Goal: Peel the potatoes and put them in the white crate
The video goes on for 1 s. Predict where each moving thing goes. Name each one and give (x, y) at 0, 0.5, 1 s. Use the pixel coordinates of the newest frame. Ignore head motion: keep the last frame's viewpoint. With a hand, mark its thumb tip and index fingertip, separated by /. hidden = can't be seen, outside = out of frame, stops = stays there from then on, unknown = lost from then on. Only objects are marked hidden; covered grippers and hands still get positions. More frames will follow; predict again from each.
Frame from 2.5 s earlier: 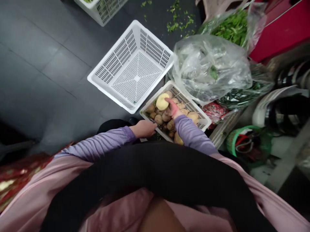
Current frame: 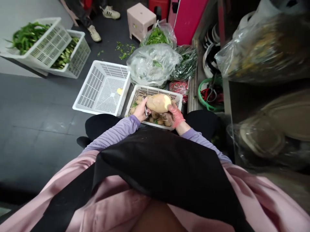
large oblong potato: (159, 103) (167, 106) (166, 106)
right hand: (168, 101)/(165, 99) (174, 97)/(161, 99) (175, 97)/(161, 99)

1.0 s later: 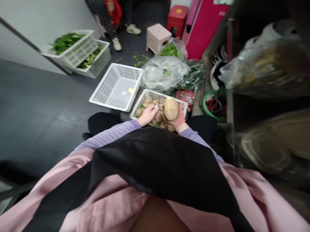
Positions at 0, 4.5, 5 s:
metal vegetable peeler: (157, 106) hidden (177, 95)
large oblong potato: (171, 109) (183, 92) (183, 94)
right hand: (181, 102)/(168, 103) (192, 89)/(188, 89) (193, 91)/(183, 90)

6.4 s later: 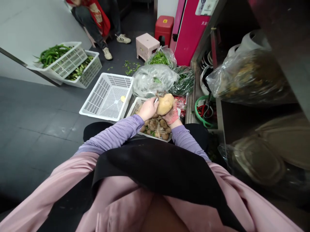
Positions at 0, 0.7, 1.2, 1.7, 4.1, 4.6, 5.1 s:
metal vegetable peeler: (157, 99) (163, 98) (163, 100) (162, 111) (167, 101) (167, 103) (160, 116)
large oblong potato: (165, 104) (167, 104) (170, 102) (172, 100) (172, 102) (173, 102) (176, 101)
left hand: (159, 99)/(158, 100) (161, 103)/(159, 104) (162, 106)/(160, 108) (162, 114)/(161, 113) (164, 110)/(164, 105) (162, 111)/(163, 104) (158, 119)/(160, 113)
right hand: (174, 97)/(164, 98) (174, 96)/(166, 96) (181, 95)/(171, 94) (183, 95)/(173, 94) (183, 96)/(174, 95) (184, 98)/(174, 96) (187, 97)/(177, 95)

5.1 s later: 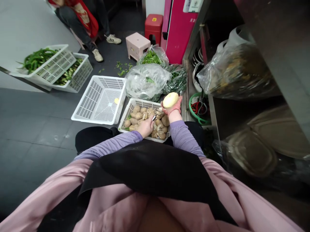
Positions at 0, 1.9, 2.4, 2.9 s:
metal vegetable peeler: (155, 117) (127, 113) (144, 107) (154, 111)
large oblong potato: (170, 100) (104, 96) stops
left hand: (153, 120)/(154, 114) (131, 112)/(130, 114) (139, 110)/(138, 110) (148, 106)/(147, 107)
right hand: (180, 95)/(170, 93) (156, 112)/(161, 113) unknown

